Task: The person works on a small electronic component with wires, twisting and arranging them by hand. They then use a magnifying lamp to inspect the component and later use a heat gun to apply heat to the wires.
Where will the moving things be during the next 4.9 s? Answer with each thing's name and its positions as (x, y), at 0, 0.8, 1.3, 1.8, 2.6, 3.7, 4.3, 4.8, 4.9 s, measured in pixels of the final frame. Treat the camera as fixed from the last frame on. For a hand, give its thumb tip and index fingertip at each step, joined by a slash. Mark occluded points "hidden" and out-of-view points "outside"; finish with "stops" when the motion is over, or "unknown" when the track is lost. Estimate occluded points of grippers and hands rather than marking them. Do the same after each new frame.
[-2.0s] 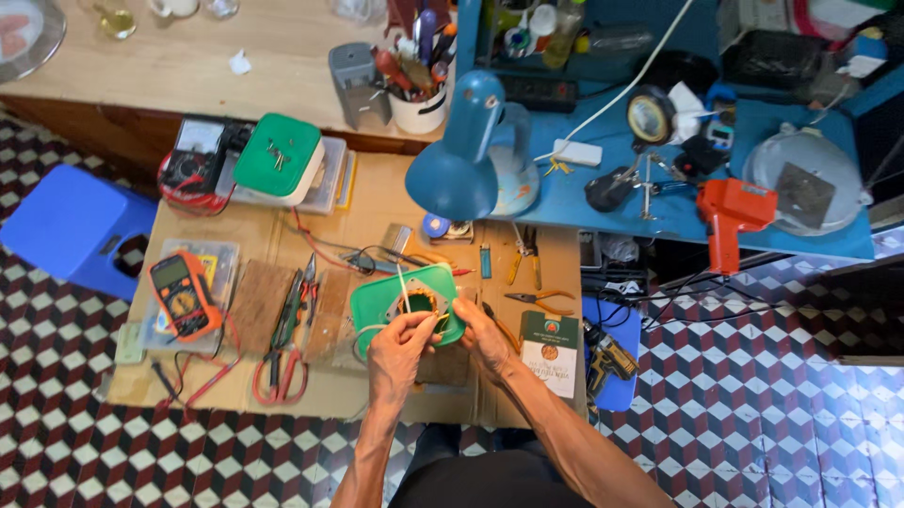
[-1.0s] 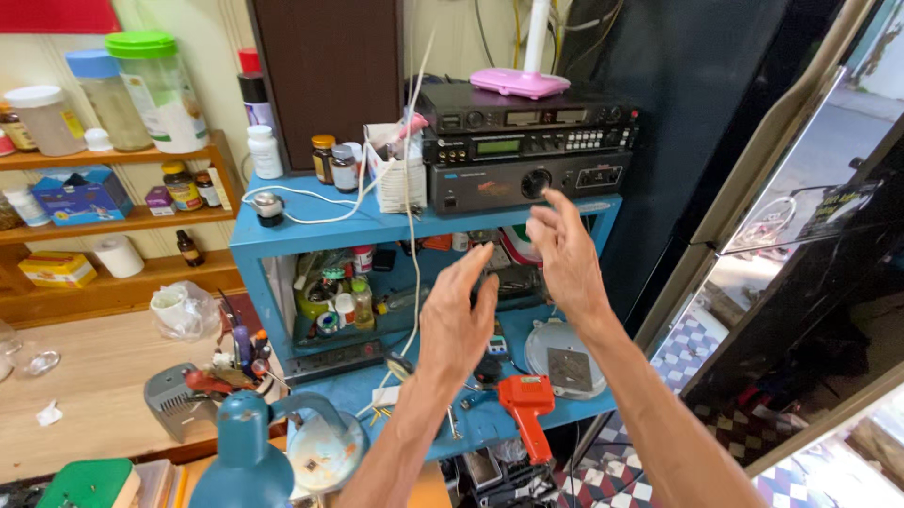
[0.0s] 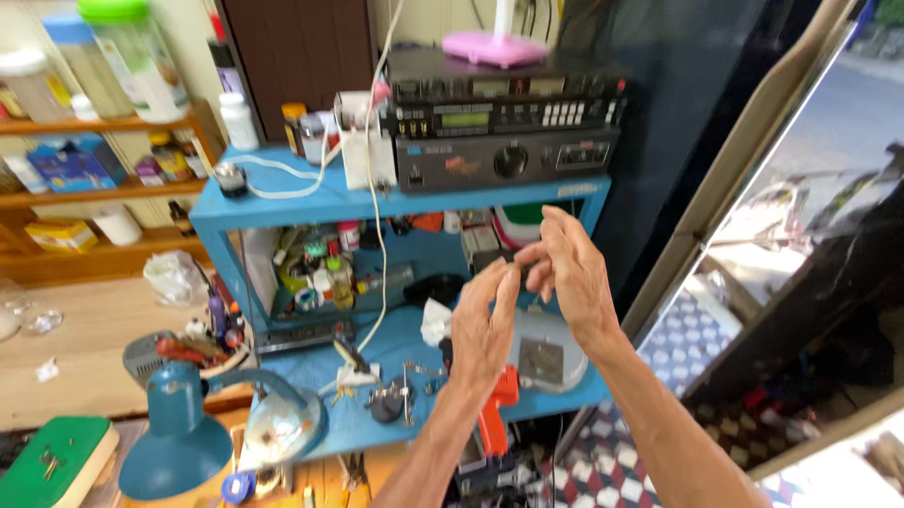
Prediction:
pink and white magnifying lamp: (494, 49) (479, 46) (558, 68) (457, 348) outside outside outside outside outside
left hand: (515, 281)/(511, 267) (451, 145)/(427, 76) (481, 186)/(457, 142) outside outside outside outside outside outside
right hand: (553, 227)/(542, 216) outside outside unknown

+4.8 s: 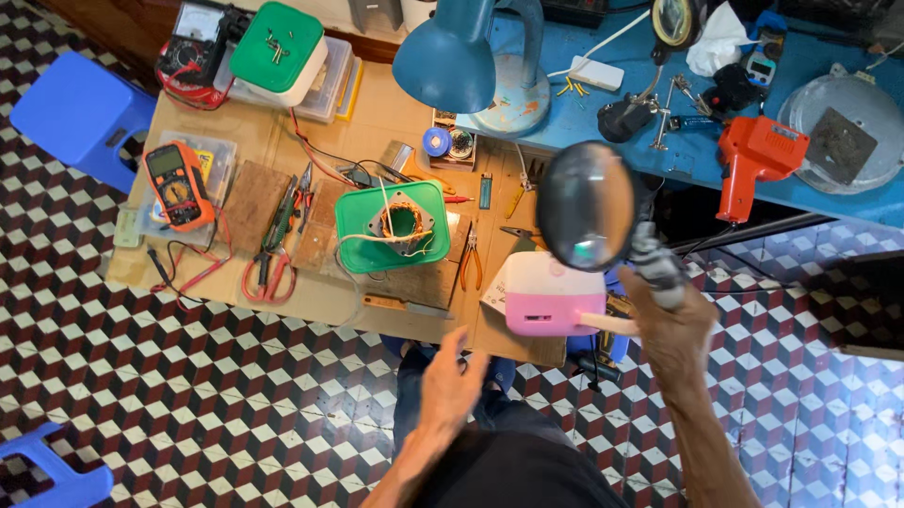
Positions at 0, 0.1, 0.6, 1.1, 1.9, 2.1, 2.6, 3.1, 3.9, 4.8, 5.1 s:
pink and white magnifying lamp: (555, 294) (593, 298) (637, 365) (603, 376) (594, 334) (572, 320) (498, 261) (480, 269) (491, 260) (482, 256) (480, 259)
orange-handled cutting pliers: (470, 258) (470, 258) (470, 253) (508, 202) (504, 185) stops
left hand: (477, 344)/(463, 318) (540, 352)/(493, 304) (488, 274)/(474, 275) (522, 235)/(504, 210) (503, 311)/(535, 244) (492, 303)/(525, 252) (449, 360)/(438, 329) (411, 167)/(417, 153) (384, 226)/(391, 208) (369, 217)/(383, 201) (365, 215)/(381, 199)
right hand: (624, 282)/(626, 283) (687, 299)/(686, 314) (730, 371)/(733, 381) (682, 389)/(689, 389) (674, 339)/(679, 345) (637, 306)/(645, 310) (520, 233)/(525, 216) (518, 235)/(522, 214) (542, 260)/(545, 249) (542, 263)/(546, 255) (544, 267)/(549, 260)

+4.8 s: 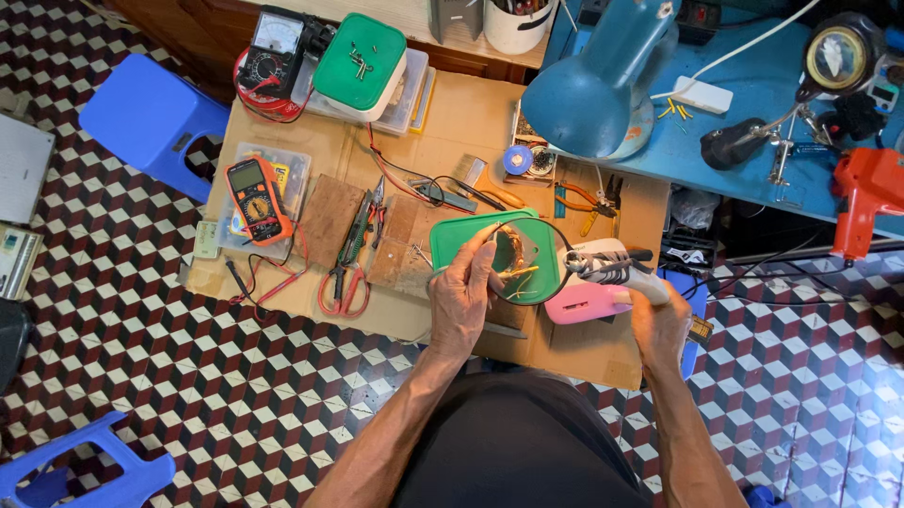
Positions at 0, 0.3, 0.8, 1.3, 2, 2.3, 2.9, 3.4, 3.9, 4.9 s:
pink and white magnifying lamp: (588, 285) (584, 288) (587, 297) (595, 296) (612, 295) (602, 300) (602, 303) (597, 304) (604, 298) (596, 288)
left hand: (490, 249)/(497, 229) (491, 249)/(498, 228) (519, 227)/(524, 209) (508, 240)/(514, 222) (505, 255)/(511, 236) (500, 245)/(506, 226) (497, 236)/(503, 217) (484, 308)/(488, 277) (507, 256)/(507, 230) (491, 272)/(494, 251)
right hand: (637, 289)/(640, 279) (641, 293)/(644, 285) (636, 303)/(640, 307) (611, 328)/(625, 309) (590, 325)/(608, 318) (591, 332)/(611, 325) (550, 334)/(565, 290) (561, 308)/(570, 256) (546, 323)/(569, 273) (551, 311)/(570, 257)

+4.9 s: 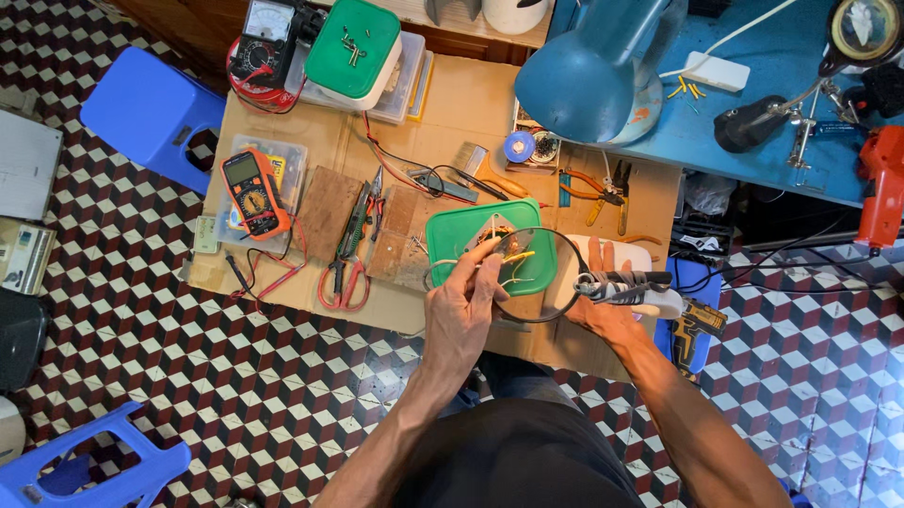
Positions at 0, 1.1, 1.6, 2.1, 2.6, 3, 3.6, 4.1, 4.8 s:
motor stator with wires: (499, 246) (507, 254) (504, 255) (511, 257) stops
left hand: (491, 268)/(494, 245) (519, 272)/(510, 249) (517, 272)/(513, 259) (523, 268)/(527, 268) (525, 267)/(524, 262) stops
right hand: (556, 303)/(573, 248) (595, 289)/(592, 294) (567, 259)/(551, 241) (546, 269)/(542, 256) (540, 274)/(534, 256) (537, 279)/(532, 252) (537, 280)/(533, 253) (546, 273)/(541, 259) (547, 273)/(541, 266)

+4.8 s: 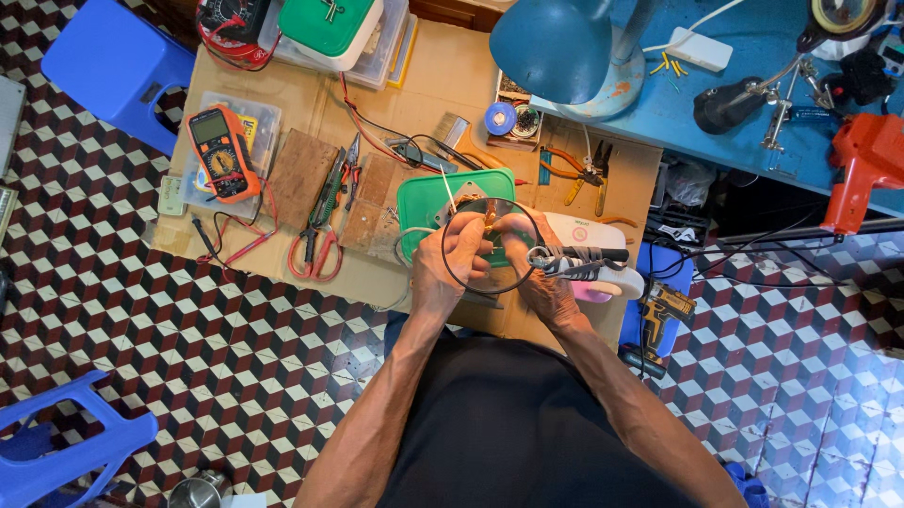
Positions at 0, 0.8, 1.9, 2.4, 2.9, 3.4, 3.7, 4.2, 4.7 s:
motor stator with wires: (473, 214) (466, 196) (444, 203) (442, 212) (447, 213) (446, 217) (444, 218) (441, 219) (449, 215)
left hand: (477, 224)/(485, 220) (454, 242)/(466, 230) (446, 229)/(448, 218) (447, 226)/(453, 224) (457, 227)/(458, 230) (464, 237)/(459, 236) stops
right hand: (506, 236)/(500, 229) (512, 312)/(513, 290) (674, 227)/(659, 223) (510, 195)/(500, 195) (481, 209)/(477, 210) (485, 228)/(475, 222) (489, 233)/(474, 224) (490, 247)/(474, 233) (488, 206)/(487, 200)

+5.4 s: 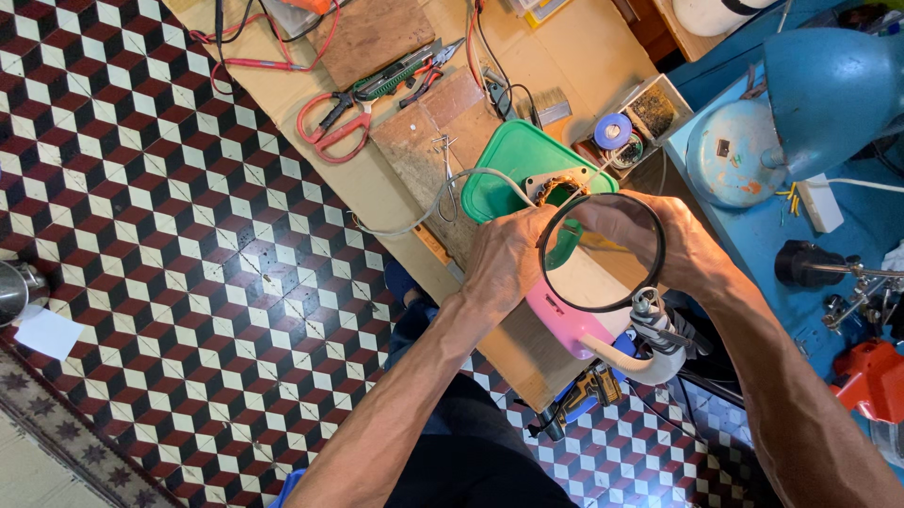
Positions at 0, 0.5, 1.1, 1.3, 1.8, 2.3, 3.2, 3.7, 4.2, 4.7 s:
red soldering heat gun: (873, 378) (873, 378) (873, 378) (873, 378) (873, 378) (875, 385) outside (832, 494) outside outside
motor stator with wires: (559, 195) (557, 194) (558, 193) (559, 194) (533, 210) (537, 191) stops
helping-hands stand with small magnifier: (850, 271) (850, 271) (850, 271) (850, 271) (850, 271) (850, 271) (798, 277) (849, 265) outside (903, 278)
left hand: (559, 228)/(553, 229) (564, 230)/(557, 224) (561, 229)/(549, 228) (561, 230)/(549, 229) (541, 238)/(550, 217) (512, 319)/(510, 334) (803, 355)/(752, 268) (782, 297)/(849, 257) (817, 306)/(892, 271) outside/(635, 500)
right hand: (588, 219)/(582, 205) (589, 235)/(580, 209) (597, 240)/(576, 206) (603, 247)/(582, 206) (704, 313)/(696, 295) (811, 380)/(801, 396) (792, 469)/(760, 455) (732, 469)/(698, 458) outside/(734, 493) outside

